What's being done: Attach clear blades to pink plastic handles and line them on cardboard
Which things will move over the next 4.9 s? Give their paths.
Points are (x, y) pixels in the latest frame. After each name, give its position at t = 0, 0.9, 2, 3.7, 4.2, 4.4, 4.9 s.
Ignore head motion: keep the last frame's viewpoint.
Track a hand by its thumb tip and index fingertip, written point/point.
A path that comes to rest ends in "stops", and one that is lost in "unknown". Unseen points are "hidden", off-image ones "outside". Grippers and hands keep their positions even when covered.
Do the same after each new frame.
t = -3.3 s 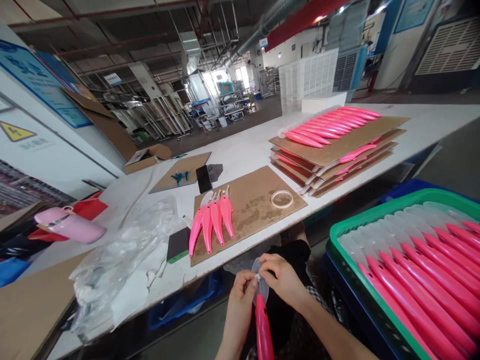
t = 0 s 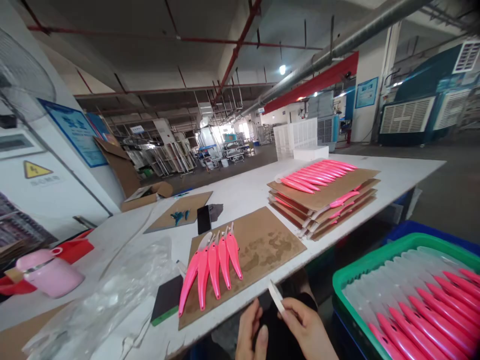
pink lure with clear blade: (295, 186) (295, 186) (295, 186) (269, 222) (269, 274) (268, 301) outside
roll of masking tape: (277, 297) (303, 337) (295, 283) (282, 244) stops
right hand: (280, 306)/(276, 311) (302, 346)/(293, 348) (299, 290)/(294, 284) (273, 226)/(268, 233) unknown

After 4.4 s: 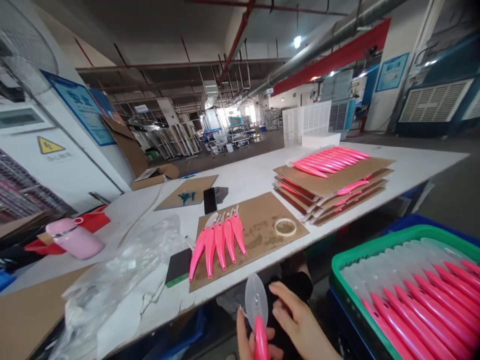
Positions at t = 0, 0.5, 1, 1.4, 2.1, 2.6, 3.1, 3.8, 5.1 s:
pink lure with clear blade: (271, 273) (267, 341) (266, 341) (268, 342) (269, 341) (270, 341) (271, 339) (267, 342) (251, 304)
right hand: (277, 314)/(267, 293) (272, 310)/(262, 291) (274, 312)/(259, 294) (271, 307)/(262, 310) (271, 305)/(263, 309) (272, 307)/(264, 313) (273, 308)/(266, 313) (273, 300)/(266, 308) (292, 296)/(285, 286)

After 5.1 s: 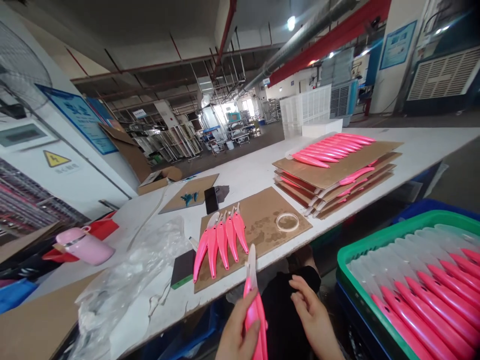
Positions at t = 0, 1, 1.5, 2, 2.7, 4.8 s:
pink lure with clear blade: (253, 305) (246, 225) stops
roll of masking tape: (287, 222) (287, 222) (285, 271) (293, 311) (313, 317) (292, 219)
left hand: (253, 317)/(256, 291) (279, 299)/(290, 299) (274, 301)/(277, 289) (280, 314)/(285, 318) (295, 329)/(298, 323) unknown
right hand: (296, 294)/(289, 284) (300, 247)/(292, 240) (289, 281)/(285, 282) (291, 331)/(283, 319) (310, 325)/(303, 333) (310, 169)/(312, 163)

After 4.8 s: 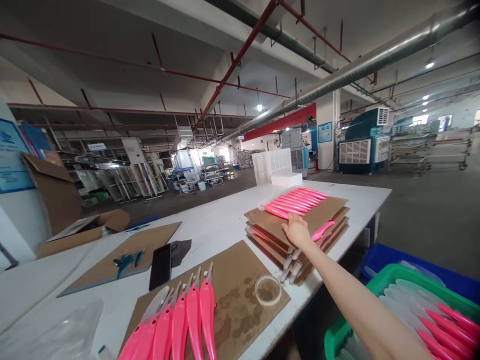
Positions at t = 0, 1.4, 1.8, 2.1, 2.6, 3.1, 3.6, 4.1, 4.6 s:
pink lure with clear blade: (279, 213) outside outside outside outside outside outside outside outside

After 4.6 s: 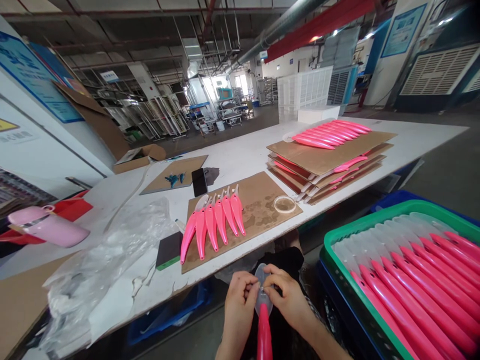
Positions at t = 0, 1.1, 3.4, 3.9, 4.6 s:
pink lure with clear blade: (263, 320) (262, 322) (261, 334) (258, 334) (268, 241)
left hand: (256, 283)/(260, 282) (258, 288)/(263, 289) (254, 303)/(254, 275) (248, 281)/(249, 282) (230, 238)/(233, 240)

